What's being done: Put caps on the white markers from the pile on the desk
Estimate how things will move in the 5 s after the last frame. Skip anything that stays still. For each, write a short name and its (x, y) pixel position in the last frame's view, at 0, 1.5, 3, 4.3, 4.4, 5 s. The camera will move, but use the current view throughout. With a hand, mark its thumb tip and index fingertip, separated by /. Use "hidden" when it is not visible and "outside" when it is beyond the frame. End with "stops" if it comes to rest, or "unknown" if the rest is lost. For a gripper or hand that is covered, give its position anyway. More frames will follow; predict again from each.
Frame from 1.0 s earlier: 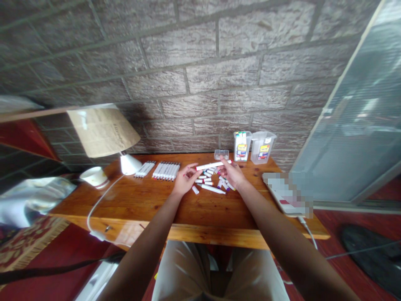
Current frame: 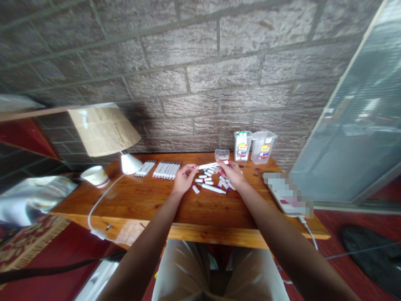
white marker: (212, 166) (245, 127) hidden hidden hidden hidden
white dual-tip marker: (213, 189) (213, 189) (213, 189) (226, 164) (226, 164) (217, 169)
left hand: (197, 168)/(197, 167) (194, 167)/(197, 166) (189, 163)/(195, 171) (182, 162)/(192, 170) stops
right hand: (216, 159)/(221, 169) (244, 129)/(244, 130) (211, 176)/(212, 177) (226, 158)/(223, 159) (226, 158)/(223, 158) (219, 165)/(218, 162)

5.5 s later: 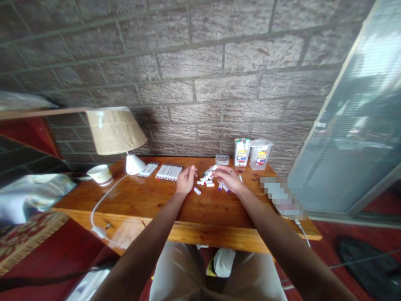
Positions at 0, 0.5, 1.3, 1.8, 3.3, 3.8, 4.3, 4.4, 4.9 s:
white dual-tip marker: (209, 174) (203, 166) (188, 164) (190, 166) stops
left hand: (193, 167)/(198, 172) (201, 169)/(204, 172) (191, 165)/(189, 165) (193, 166)/(190, 167) (188, 161)/(193, 166) (190, 163)/(193, 166) (189, 167)/(192, 165) (189, 168)/(191, 166) (190, 164)/(190, 166)
right hand: (212, 172)/(211, 169) (209, 174)/(207, 171) (209, 184)/(209, 181) (204, 185)/(205, 181) (210, 175)/(207, 172) (211, 174)/(209, 171) (210, 178)/(211, 175) (210, 178)/(211, 176) (210, 177)/(207, 173)

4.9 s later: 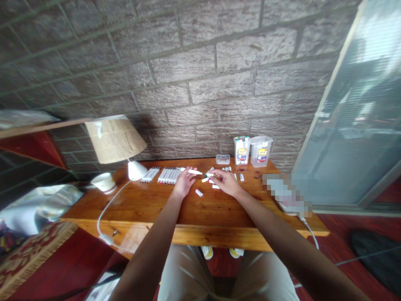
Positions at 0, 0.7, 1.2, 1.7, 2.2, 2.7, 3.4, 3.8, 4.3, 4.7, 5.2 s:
white dual-tip marker: (192, 171) (194, 175) (199, 180) (201, 181) (202, 181) (213, 173) (213, 173) (213, 174) (213, 176) (212, 177) (210, 179)
left hand: (190, 167)/(191, 169) (194, 167)/(199, 170) (203, 176)/(203, 177) (203, 178)/(205, 179) (200, 177)/(205, 179) (200, 170)/(200, 179) stops
right hand: (211, 178)/(208, 174) (209, 179)/(208, 180) (203, 186)/(209, 183) (204, 188)/(207, 179) (205, 188)/(203, 177) (212, 173)/(210, 174) (212, 176)/(209, 176) (213, 177)/(210, 178) (212, 178)/(209, 178) stops

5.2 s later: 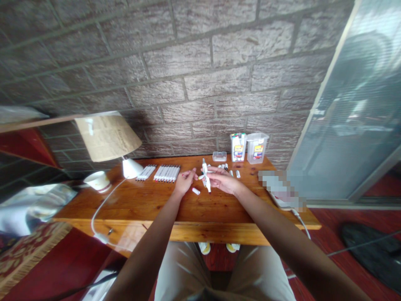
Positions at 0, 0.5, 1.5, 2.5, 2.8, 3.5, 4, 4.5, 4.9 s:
white dual-tip marker: (206, 176) (210, 166) (206, 170) (203, 178) (203, 177) (219, 165) (219, 168) (225, 175) (223, 194)
left hand: (196, 169)/(198, 178) (197, 169)/(198, 178) (204, 167)/(207, 167) (203, 173)/(207, 172) (198, 168)/(206, 171) (181, 161)/(191, 165) stops
right hand: (207, 175)/(204, 172) (213, 167)/(204, 165) (204, 179)/(205, 176) (202, 184)/(201, 180) (203, 184)/(201, 180) (211, 167)/(209, 170) (214, 167)/(211, 167) (218, 175)/(212, 168) (215, 202)/(207, 195)

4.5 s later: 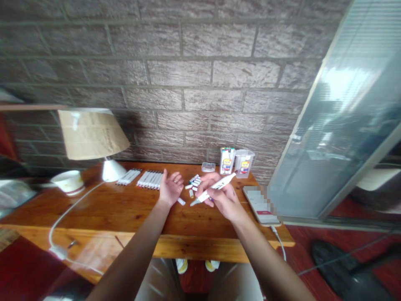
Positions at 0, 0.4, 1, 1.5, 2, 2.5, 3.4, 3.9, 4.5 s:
white dual-tip marker: (214, 189) (211, 209) (214, 220) (214, 222) (215, 224) (216, 227) (224, 227) (222, 224) (222, 213)
right hand: (207, 189)/(202, 181) (202, 217)/(195, 209) (203, 235)/(200, 237) (205, 239)/(209, 245) (204, 241)/(211, 248) (205, 241)/(189, 234) (211, 229)/(197, 240) (208, 245)/(206, 238) (219, 210)/(201, 201)

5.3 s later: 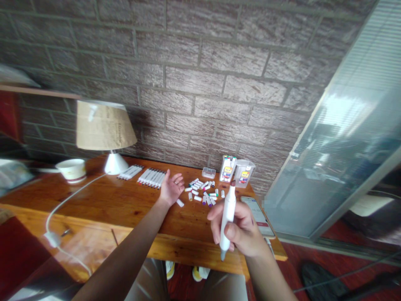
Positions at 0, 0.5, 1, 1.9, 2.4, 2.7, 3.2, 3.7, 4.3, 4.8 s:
white dual-tip marker: (228, 220) (227, 221) (236, 194) (242, 197) (244, 199) (230, 177) (191, 180) (184, 173) (171, 175) (175, 178)
left hand: (170, 170)/(179, 175) (170, 170)/(179, 174) (169, 169)/(179, 175) (170, 169)/(179, 175) (170, 169)/(179, 175) (178, 171)/(181, 175) (189, 180)/(189, 180) (183, 178)/(184, 170) (171, 175)/(169, 173) (177, 178)/(175, 178)
right hand: (226, 230)/(204, 218) (224, 232)/(207, 220) (243, 183)/(234, 189) (250, 187)/(240, 184) (249, 190)/(244, 187) (225, 173)/(220, 173) (184, 179)/(190, 182) (196, 174)/(195, 176) (194, 191)/(193, 192) (199, 183)/(197, 179)

